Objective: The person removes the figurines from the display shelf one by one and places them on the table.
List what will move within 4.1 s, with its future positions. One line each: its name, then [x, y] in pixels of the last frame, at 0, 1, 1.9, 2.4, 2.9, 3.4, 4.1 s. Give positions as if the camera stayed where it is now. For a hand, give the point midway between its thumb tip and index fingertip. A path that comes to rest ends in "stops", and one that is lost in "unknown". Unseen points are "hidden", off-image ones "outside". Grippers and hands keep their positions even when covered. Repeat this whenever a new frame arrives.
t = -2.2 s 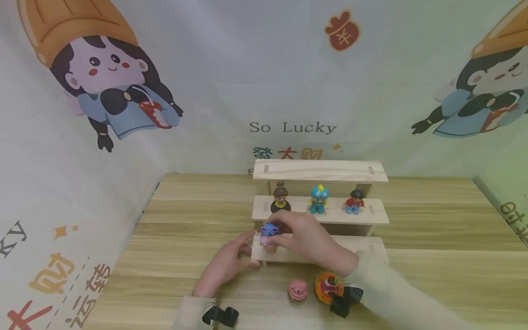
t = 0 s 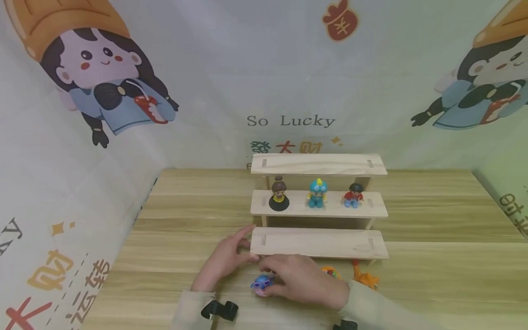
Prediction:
black-haired figurine in red top: [354, 194] [354, 194] [352, 195] [352, 195] [357, 201] [364, 213] [374, 259]
right hand: [255, 273] [316, 216] [341, 184] [340, 186] [344, 192] [351, 204] [359, 248]

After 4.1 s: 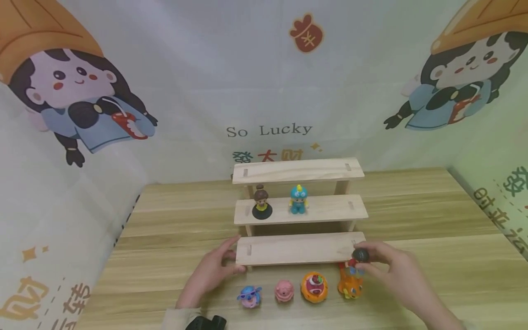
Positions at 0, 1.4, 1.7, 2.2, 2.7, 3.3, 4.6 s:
black-haired figurine in red top: [356, 261] [359, 320] stops
right hand: [341, 251] [341, 304] [339, 306] [339, 307] [346, 304] [364, 295] [325, 224]

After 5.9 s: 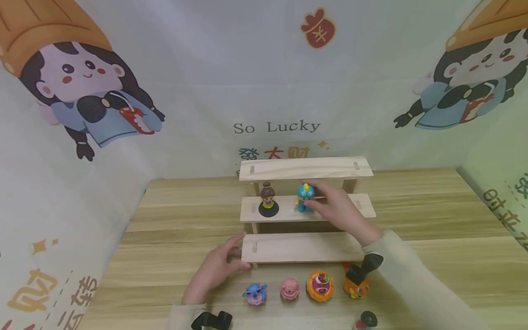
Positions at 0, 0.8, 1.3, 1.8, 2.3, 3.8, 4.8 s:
teal dinosaur figurine with yellow crest: [305, 198] [310, 206] [319, 226] [323, 247] [325, 276] [321, 324] [321, 322]
right hand: [295, 190] [300, 203] [309, 222] [311, 241] [311, 266] [305, 320] [301, 311]

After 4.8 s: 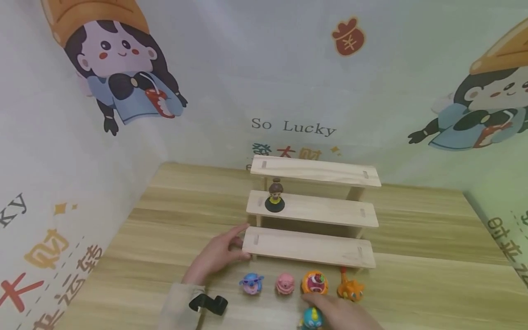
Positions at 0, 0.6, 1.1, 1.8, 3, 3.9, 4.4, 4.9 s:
yellow-dress doll on black base: [275, 196] [275, 196] [275, 196] [275, 196] [275, 196] [275, 195] [274, 196] [282, 204]
right hand: [294, 306] [303, 294] [306, 255] [302, 223] [281, 186] [270, 183] [268, 184] [274, 189]

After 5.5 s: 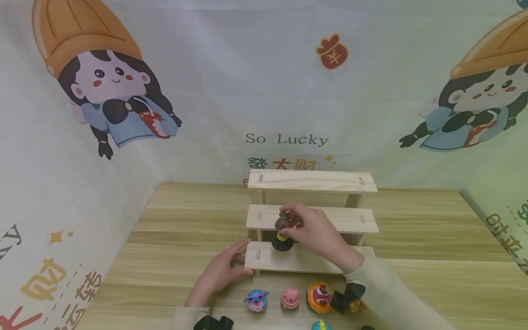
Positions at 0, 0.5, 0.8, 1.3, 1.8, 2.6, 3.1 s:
yellow-dress doll on black base: [283, 233] [280, 258] [279, 273] [278, 311] [272, 325] hidden hidden
right hand: [273, 217] [269, 240] [268, 255] [267, 291] [257, 319] outside outside

